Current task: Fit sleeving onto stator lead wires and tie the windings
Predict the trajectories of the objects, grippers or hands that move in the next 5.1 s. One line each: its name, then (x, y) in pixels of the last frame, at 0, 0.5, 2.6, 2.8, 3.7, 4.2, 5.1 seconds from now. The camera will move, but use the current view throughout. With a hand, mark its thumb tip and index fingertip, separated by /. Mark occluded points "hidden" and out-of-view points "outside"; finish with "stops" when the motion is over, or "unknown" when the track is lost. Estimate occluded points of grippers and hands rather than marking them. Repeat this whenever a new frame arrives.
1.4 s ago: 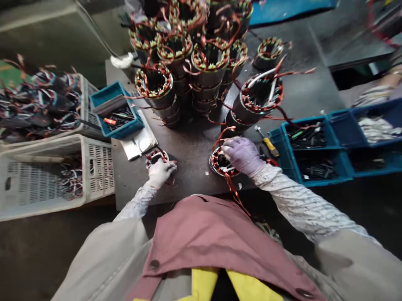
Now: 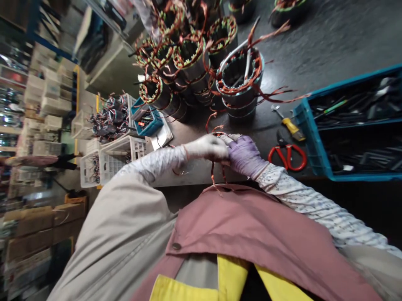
copper-wound stator: (219, 147) (219, 149) (182, 141) stops
copper-wound stator: hidden hidden (230, 152) (229, 153) (224, 153) stops
left hand: (221, 152)/(217, 155) (210, 158)/(212, 158) (209, 152)/(214, 139) (220, 146)/(222, 149) (218, 157)/(225, 154) (214, 153)/(220, 151) (209, 152)/(215, 148)
right hand: (221, 159)/(220, 147) (222, 161)/(221, 148) (225, 146)/(225, 140) (231, 162)/(228, 153) (229, 154)/(224, 152) (229, 155)/(226, 153) (219, 158)/(217, 158)

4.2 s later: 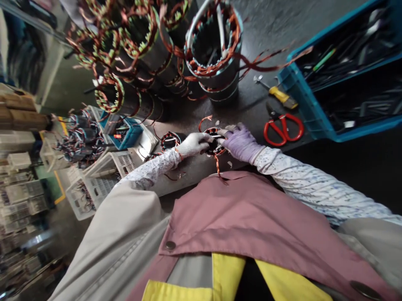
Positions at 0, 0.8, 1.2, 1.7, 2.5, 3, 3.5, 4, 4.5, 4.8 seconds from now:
copper-wound stator: (215, 141) (213, 142) (216, 142) (214, 140) (187, 155) stops
copper-wound stator: (214, 40) (214, 40) (214, 40) (214, 40) (218, 67) (222, 84) (251, 105) (238, 116) (226, 123) (223, 125)
copper-wound stator: (219, 79) (219, 79) (219, 79) (219, 79) (227, 92) (232, 101) (250, 119) hidden hidden hidden
copper-wound stator: (222, 94) (222, 94) (222, 94) (222, 94) (232, 105) (238, 112) (249, 125) hidden hidden hidden
black insulating sleeve: hidden hidden hidden hidden hidden hidden hidden (373, 36) (279, 89) (277, 100)
left hand: (207, 147)/(213, 143) (202, 148)/(207, 142) (213, 158)/(210, 143) (224, 146)/(226, 149) (194, 146)/(199, 146) (219, 74)/(215, 78) (234, 116)/(230, 120) (238, 118)/(235, 118) (242, 120)/(235, 122) (243, 121)/(237, 121)
right hand: (224, 145)/(220, 143) (214, 151)/(212, 151) (218, 142)/(216, 136) (229, 137)/(226, 128) unknown

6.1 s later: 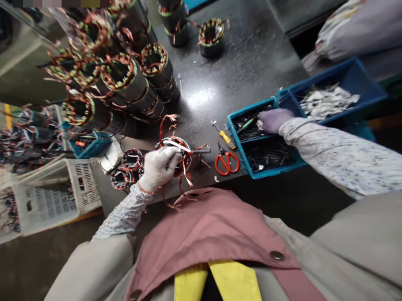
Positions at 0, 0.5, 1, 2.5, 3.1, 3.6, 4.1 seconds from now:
copper-wound stator: (173, 156) (174, 155) (173, 155) (168, 153) (162, 157) (162, 158) (159, 160)
copper-wound stator: hidden hidden hidden (200, 153) (191, 154) (195, 151) hidden
black insulating sleeve: hidden (215, 150) hidden (186, 168) hidden hidden hidden
black insulating sleeve: hidden hidden hidden (202, 158) (191, 145) hidden hidden
left hand: (179, 153)/(180, 153) (181, 156)/(182, 155) (179, 158)/(180, 157) (162, 159)/(158, 158) (146, 160)/(147, 162) (149, 162)/(152, 163) (138, 153)/(141, 145)
right hand: (251, 126)/(263, 123) (203, 152)/(203, 151) (199, 157)/(197, 160) (201, 155)/(199, 156) (192, 143)/(190, 146) (200, 138)/(194, 140) (189, 148)/(185, 136)

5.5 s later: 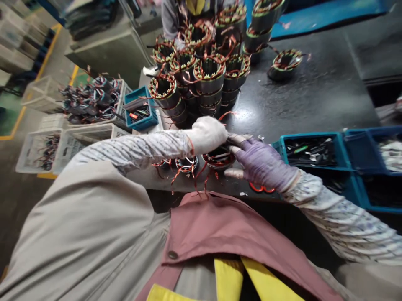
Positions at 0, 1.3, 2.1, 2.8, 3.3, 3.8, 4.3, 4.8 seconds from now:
black insulating sleeve: hidden hidden hidden hidden hidden hidden (216, 144) (239, 146)
left hand: (220, 140)/(220, 139) (190, 158)/(189, 163) (186, 156)/(185, 162) (198, 169)/(200, 168) (191, 154)/(188, 162) (200, 167)/(202, 169) (202, 160)/(205, 162) (202, 164)/(203, 163)
right hand: (224, 169)/(226, 150) (213, 157)/(216, 158) (219, 153)/(223, 155) (214, 155)/(218, 159) (213, 155)/(217, 157) (215, 159)/(216, 162) (211, 148)/(236, 154) (221, 166)/(217, 158)

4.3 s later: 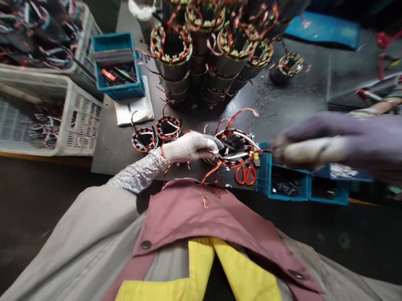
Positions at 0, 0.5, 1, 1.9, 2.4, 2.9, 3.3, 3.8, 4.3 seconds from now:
copper-wound stator: (234, 147) (228, 149) (232, 147) (193, 109) (195, 123) stops
left hand: (215, 157)/(216, 159) (212, 160)/(210, 159) (233, 171)/(237, 155) (204, 119)/(202, 120) (200, 127)/(201, 126) (221, 145)/(219, 146) (214, 132)/(207, 137) (214, 160)/(211, 159) (222, 145)/(217, 147)
right hand: (275, 159)/(286, 166) (233, 166)/(228, 155) (290, 136)/(273, 125) (232, 146)/(230, 146) (222, 142)/(220, 144) (221, 162)/(222, 153) (211, 158)/(209, 157) (223, 164)/(222, 152) (249, 150)/(243, 140)

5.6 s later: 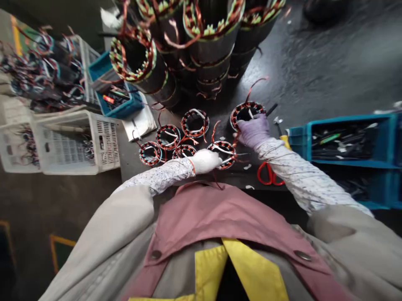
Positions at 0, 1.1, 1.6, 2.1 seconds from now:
left hand: (216, 162)/(215, 163) (206, 162)/(203, 165) (216, 148)/(222, 142) (219, 158)/(216, 159)

